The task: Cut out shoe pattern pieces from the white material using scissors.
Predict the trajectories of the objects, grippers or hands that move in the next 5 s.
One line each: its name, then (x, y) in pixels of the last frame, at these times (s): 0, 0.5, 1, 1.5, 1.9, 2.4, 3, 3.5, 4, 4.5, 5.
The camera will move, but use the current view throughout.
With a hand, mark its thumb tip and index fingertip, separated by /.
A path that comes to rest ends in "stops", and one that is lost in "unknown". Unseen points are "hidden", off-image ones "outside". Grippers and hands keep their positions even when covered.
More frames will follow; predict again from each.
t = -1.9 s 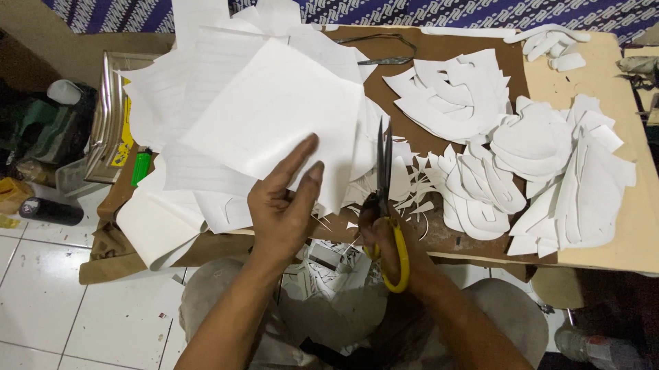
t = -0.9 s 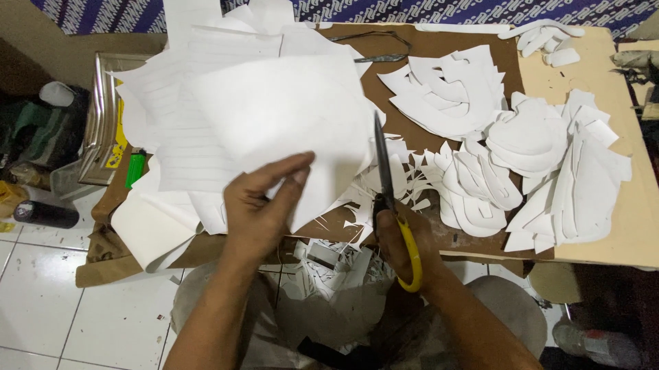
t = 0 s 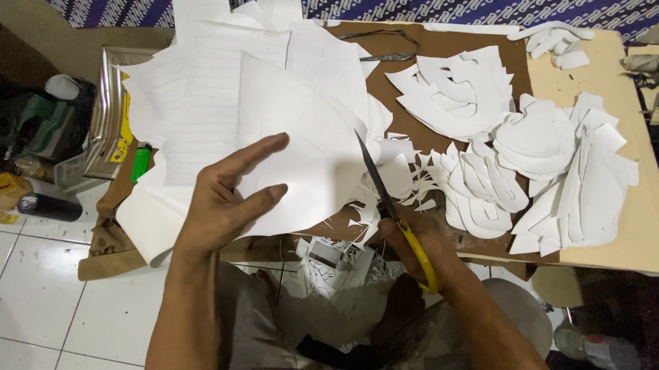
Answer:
yellow-handled scissors: (389, 208) (386, 208) (389, 204) (395, 194) (452, 170) (466, 163) (382, 202) (387, 201) (390, 201) (400, 194) (406, 194)
white shoe pattern sheet: (301, 149) (311, 170) (323, 184) (343, 225) (378, 227) (370, 199) (314, 97) (322, 100) (325, 101) (344, 101) (350, 108)
left hand: (280, 193)/(279, 141) (286, 209)/(300, 159) (295, 217)/(319, 173) (322, 172)/(295, 119) (324, 239)/(342, 180) (352, 241)/(378, 221) (355, 145)/(327, 93) (362, 148)/(328, 97) (362, 149)/(322, 93) (380, 168)/(357, 112) (384, 170)/(360, 112)
right hand: (378, 225)/(381, 229) (382, 226)/(375, 221) (380, 220)/(376, 223) (373, 240)/(373, 227) (416, 199)/(422, 203) (438, 168)/(441, 182) (375, 222)/(365, 206) (377, 221)/(369, 212) (382, 220)/(376, 224) (385, 211)/(376, 202) (393, 208)/(395, 229)

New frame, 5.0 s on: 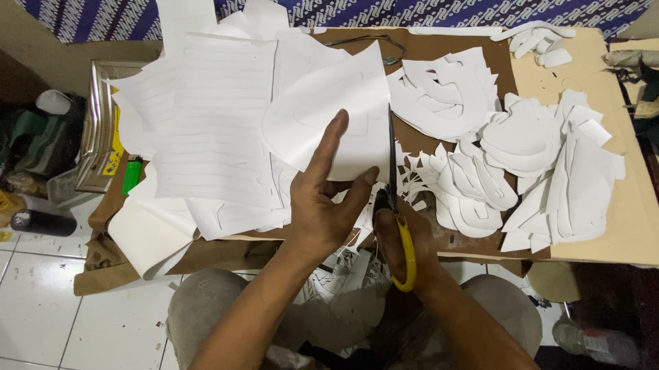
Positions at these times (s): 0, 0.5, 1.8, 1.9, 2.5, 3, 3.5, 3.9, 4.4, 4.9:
yellow-handled scissors: (392, 197) (397, 197) (364, 224) (364, 225) (360, 225) (360, 227) (361, 235) (364, 236) (363, 234) (368, 229)
white shoe pattern sheet: (332, 115) (342, 119) (318, 113) (318, 113) (323, 113) (306, 131) (304, 152) (306, 157) (318, 159) (338, 166)
left hand: (369, 175)/(342, 119) (368, 179)/(352, 128) (308, 157)/(265, 85) (307, 157)/(266, 86) (294, 177)/(294, 108) (302, 169)/(298, 119) (294, 183)/(310, 130) (297, 186)/(312, 134) (302, 190)/(317, 138) (321, 194)/(341, 145)
right hand: (380, 212)/(383, 232) (384, 213)/(382, 226) (360, 248)/(354, 250) (358, 249)/(352, 253) (356, 246)/(358, 252) (357, 252)/(360, 256) (358, 256)/(362, 262) (361, 257)/(374, 264) (366, 260)/(371, 263) (371, 250)/(375, 264)

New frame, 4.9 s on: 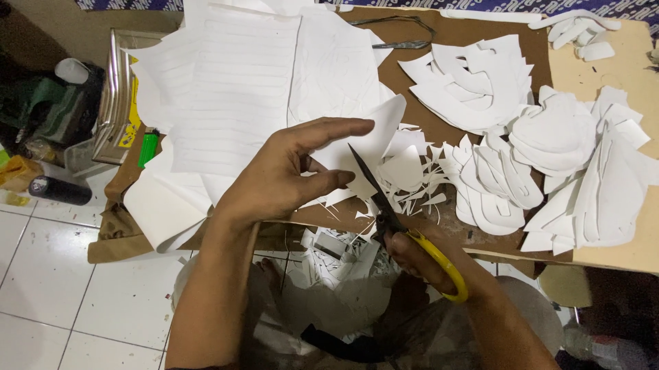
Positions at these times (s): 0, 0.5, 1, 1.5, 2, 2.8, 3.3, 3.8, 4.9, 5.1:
yellow-handled scissors: (388, 218) (390, 217) (393, 216) (392, 214) (385, 218) (398, 222) stops
white shoe pattern sheet: (366, 149) (370, 137) (372, 123) (370, 123) (359, 123) (385, 142) (390, 160) (392, 167) (395, 161) (395, 160)
left hand: (344, 178)/(370, 127) (341, 178)/(365, 123) (349, 172)/(360, 107) (353, 173)/(348, 102) (337, 161)/(330, 94) (366, 177)/(358, 107) (354, 181)/(366, 113) (360, 184)/(373, 112) (357, 175)/(368, 116) (356, 175)/(368, 114)
right hand: (390, 240)/(392, 254) (391, 238)/(388, 252) (391, 237)/(389, 251) (389, 236)/(384, 237) (378, 245)/(382, 246) (386, 235)/(374, 223) (382, 245)/(387, 208) (382, 239)/(384, 206) (386, 242)/(376, 224) (383, 239)/(373, 209)

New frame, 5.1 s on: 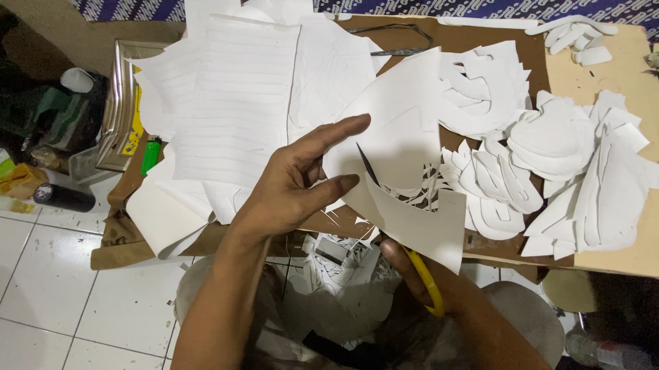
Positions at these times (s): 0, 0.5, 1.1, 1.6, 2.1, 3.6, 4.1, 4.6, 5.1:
white shoe pattern sheet: (391, 168) (390, 167) (382, 170) (386, 163) (382, 143) (386, 135) (381, 132) (375, 132) (366, 133)
left hand: (353, 182)/(363, 123) (347, 185)/(359, 125) (344, 187)/(365, 124) (355, 186)/(357, 118) (342, 175)/(355, 125) (355, 187)/(367, 130) (354, 175)/(358, 126) (350, 173)/(349, 117) (339, 157)/(335, 118)
right hand: (382, 245)/(372, 215) (453, 221)/(392, 241) (381, 255)/(406, 272) (386, 245)/(376, 237) (385, 248)/(373, 206) (390, 248)/(380, 226) (391, 242)/(369, 210) (386, 245)/(373, 232) (380, 244)/(378, 243)

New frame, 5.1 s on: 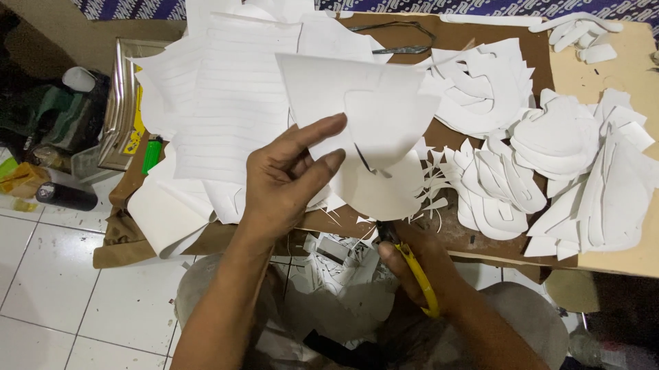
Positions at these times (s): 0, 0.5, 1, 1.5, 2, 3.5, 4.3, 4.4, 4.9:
yellow-handled scissors: (387, 230) (401, 224) (399, 227) (401, 224) (395, 231) stops
white shoe pattern sheet: (366, 134) (382, 159) (373, 160) (380, 165) (358, 188) (382, 181) (381, 174) (381, 173) (379, 184)
left hand: (339, 158)/(335, 119) (365, 181)/(354, 121) (352, 165)/(348, 125) (363, 176)/(353, 122) (320, 165)/(324, 119) (346, 195)/(365, 140) (350, 184)/(347, 134) (349, 184)/(348, 134) (344, 190)/(353, 139)
right hand: (380, 246)/(378, 245) (386, 243)/(380, 226) (383, 246)/(379, 233) (384, 240)/(385, 234) (384, 256)/(381, 221) (391, 248)/(369, 218) (385, 248)/(384, 254) (390, 248)/(387, 230) (386, 252)/(375, 244)

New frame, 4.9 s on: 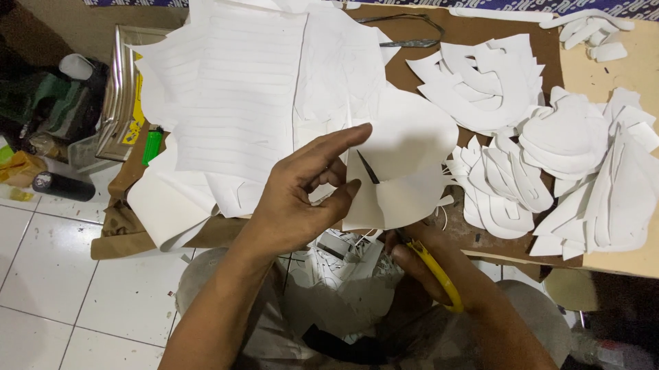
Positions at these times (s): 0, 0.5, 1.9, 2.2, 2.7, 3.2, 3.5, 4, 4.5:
yellow-handled scissors: (399, 228) (400, 227) (393, 246) (385, 247) (417, 202) (460, 189) (464, 183) (374, 223) (377, 223)
white shoe pattern sheet: (389, 180) (394, 174) (355, 240) (301, 183) (356, 165) (413, 236) (365, 224) (304, 177) (311, 183)
small oval white cutout: hidden hidden (365, 162) (307, 125) (313, 140) (321, 157) (321, 157) hidden hidden
left hand: (353, 186)/(366, 133) (368, 185)/(361, 127) (324, 206)/(362, 158) (273, 156)/(290, 107) (325, 161)/(319, 137) (413, 237)/(408, 224) (375, 210)/(393, 202) (317, 166)/(301, 152) (337, 178)/(323, 159)
right hand: (393, 249)/(382, 240) (389, 242)/(374, 209) (382, 259)/(383, 245) (382, 269)/(397, 265) (390, 227)/(388, 223) (429, 231)/(439, 221) (401, 217)/(415, 212) (372, 249)/(359, 238) (369, 245)/(365, 239)

